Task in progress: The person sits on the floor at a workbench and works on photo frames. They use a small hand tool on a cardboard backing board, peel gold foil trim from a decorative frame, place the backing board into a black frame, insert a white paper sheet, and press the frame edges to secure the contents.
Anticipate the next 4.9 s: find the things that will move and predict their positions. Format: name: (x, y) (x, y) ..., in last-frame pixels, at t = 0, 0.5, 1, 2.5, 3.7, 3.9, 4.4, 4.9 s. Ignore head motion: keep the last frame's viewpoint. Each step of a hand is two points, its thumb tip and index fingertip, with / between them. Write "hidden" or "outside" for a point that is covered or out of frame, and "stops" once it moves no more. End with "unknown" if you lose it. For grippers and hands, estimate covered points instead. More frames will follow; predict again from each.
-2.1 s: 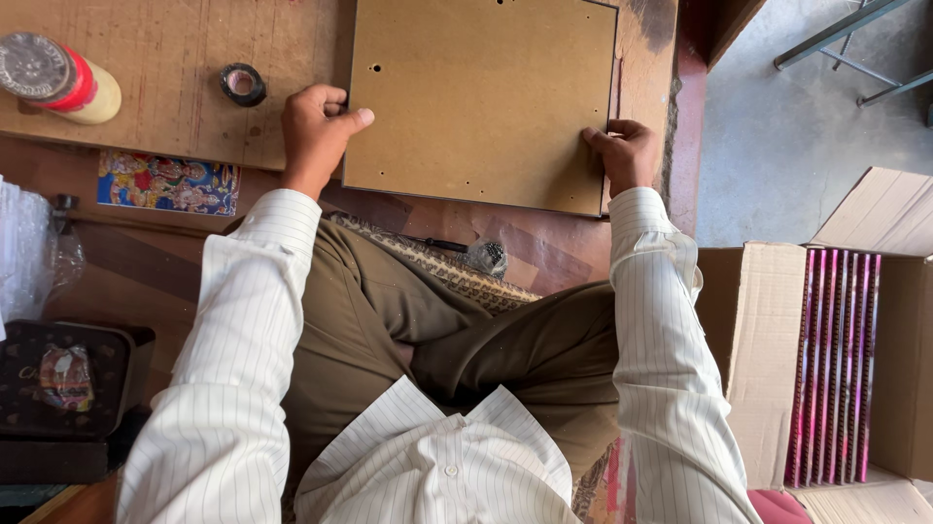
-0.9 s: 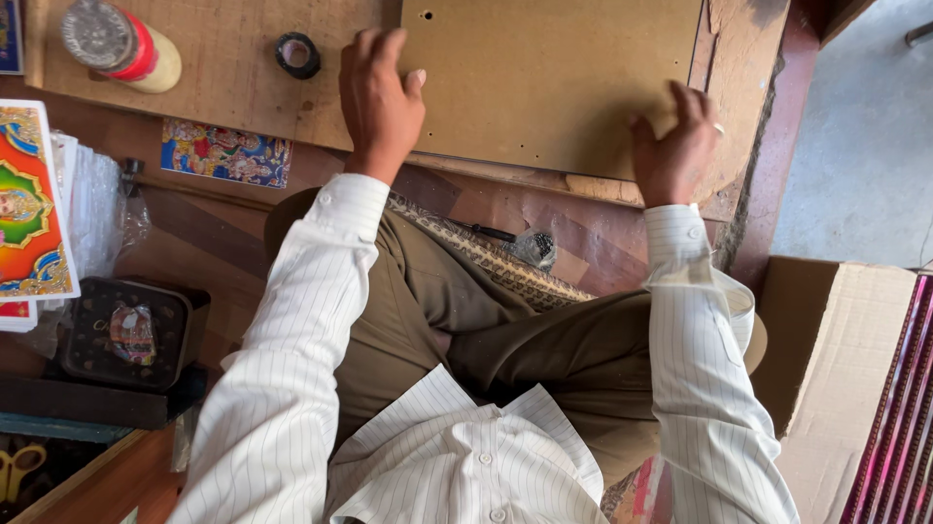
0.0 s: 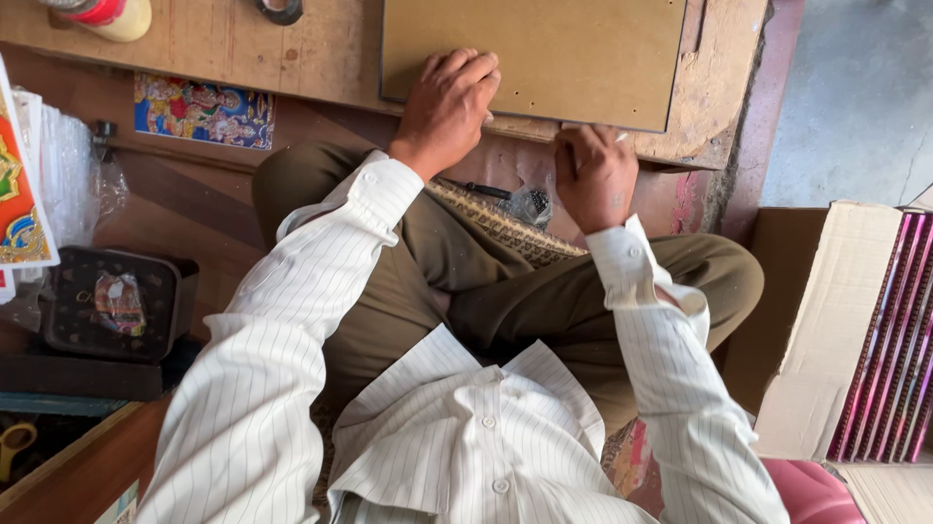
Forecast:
brown backing board in black frame: (531, 32) (540, 65) stops
left hand: (486, 106)/(492, 77) (462, 83)/(455, 79) (496, 175)/(490, 171) (500, 108)/(495, 106) (481, 200)/(480, 197) (505, 219)/(504, 207) (493, 260)/(484, 260) (464, 236)/(462, 191)
right hand: (558, 149)/(559, 147) (533, 192)/(529, 190) (530, 190)/(528, 184) (511, 174)/(510, 164) (535, 191)/(535, 189) (545, 179)/(559, 169) (566, 312)/(579, 318) (518, 268)/(542, 240)

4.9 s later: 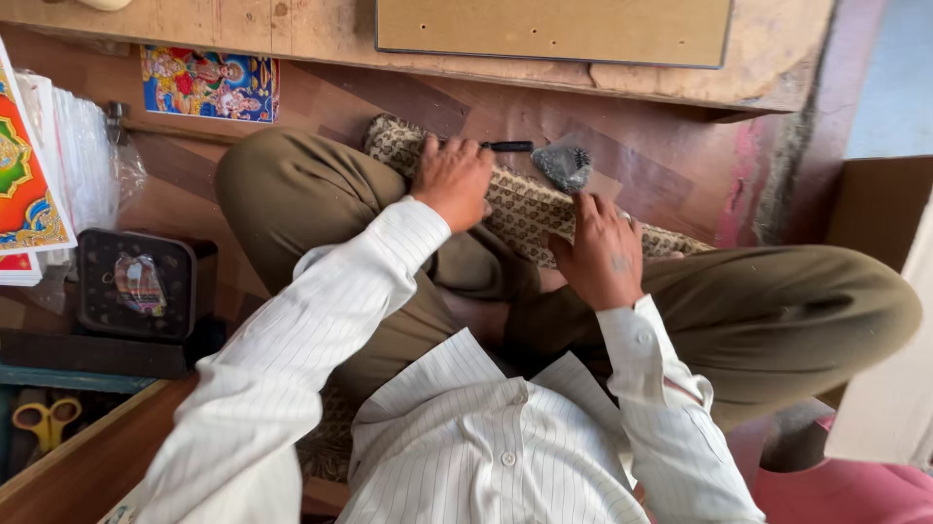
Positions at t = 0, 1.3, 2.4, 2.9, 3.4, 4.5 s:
left hand: (489, 208)/(485, 159) (521, 135)/(522, 138) (560, 112)/(554, 115) (550, 130)/(554, 128) (554, 166)/(556, 133) (542, 158)/(543, 148)
right hand: (547, 240)/(575, 208) (586, 163)/(590, 153) (633, 102)/(631, 99) (703, 66)/(696, 62) (656, 96)/(653, 86) (558, 156)/(567, 141)

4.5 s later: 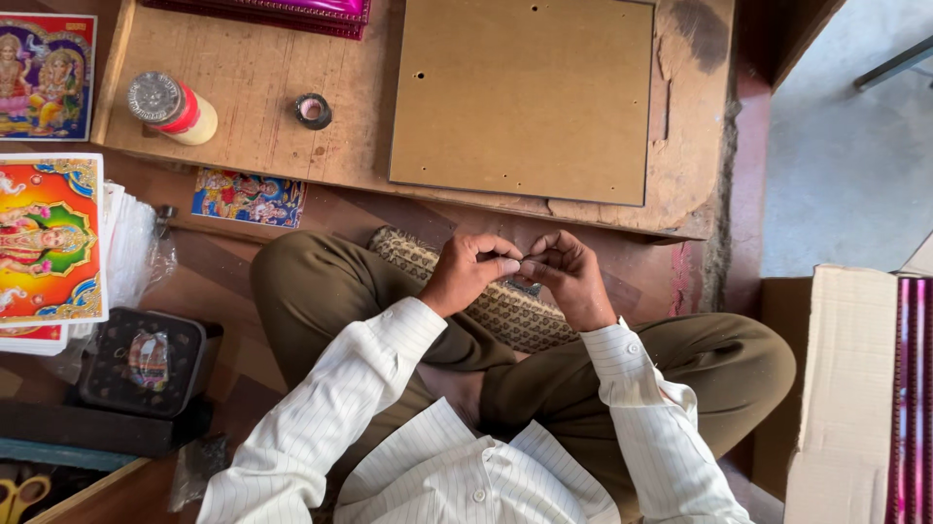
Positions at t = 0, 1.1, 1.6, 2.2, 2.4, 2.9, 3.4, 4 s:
small black-handled screwdriver: hidden (479, 262) (479, 262) (479, 262) (479, 262) (479, 262) (490, 255) (496, 246)
small dark screw: (522, 261) (486, 174) (492, 171) (497, 171) (499, 168) (504, 164) (510, 164) (512, 166)
left hand: (514, 265)/(515, 258) (488, 182)/(491, 175) (495, 177)/(495, 174) (500, 178)/(499, 175) (500, 174)/(502, 172) (506, 173)/(506, 168) stops
right hand: (528, 265)/(535, 253) (531, 228)/(528, 195) (537, 226)/(529, 196) (538, 225)/(532, 194) (539, 222)/(533, 201) (502, 269)/(495, 258) (506, 244)/(505, 235) (505, 252)/(509, 241)

